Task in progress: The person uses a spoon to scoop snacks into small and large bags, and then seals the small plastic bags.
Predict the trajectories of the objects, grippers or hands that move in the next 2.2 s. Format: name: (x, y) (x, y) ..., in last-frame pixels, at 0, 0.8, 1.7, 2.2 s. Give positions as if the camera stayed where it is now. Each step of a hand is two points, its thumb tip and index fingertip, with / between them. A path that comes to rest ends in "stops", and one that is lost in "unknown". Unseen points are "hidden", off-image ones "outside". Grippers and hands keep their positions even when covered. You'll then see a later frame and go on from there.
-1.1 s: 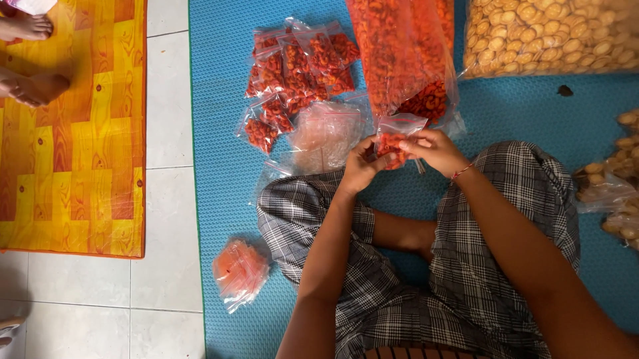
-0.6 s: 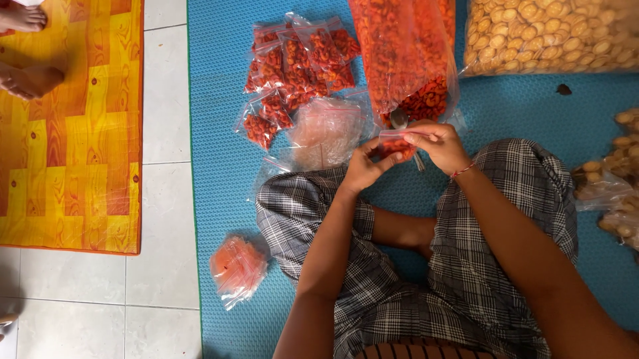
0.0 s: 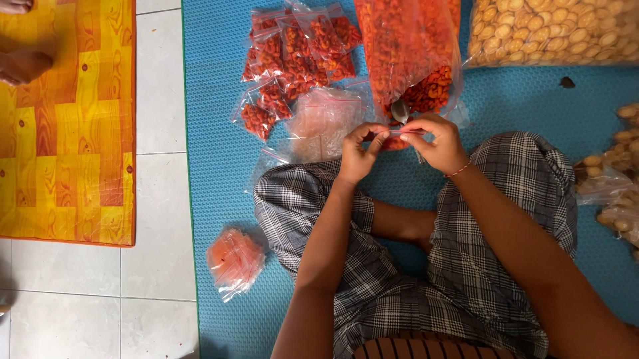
right hand: (399, 135)/(400, 127) (405, 133)/(404, 131) (408, 131)/(406, 130) (415, 128)/(415, 127)

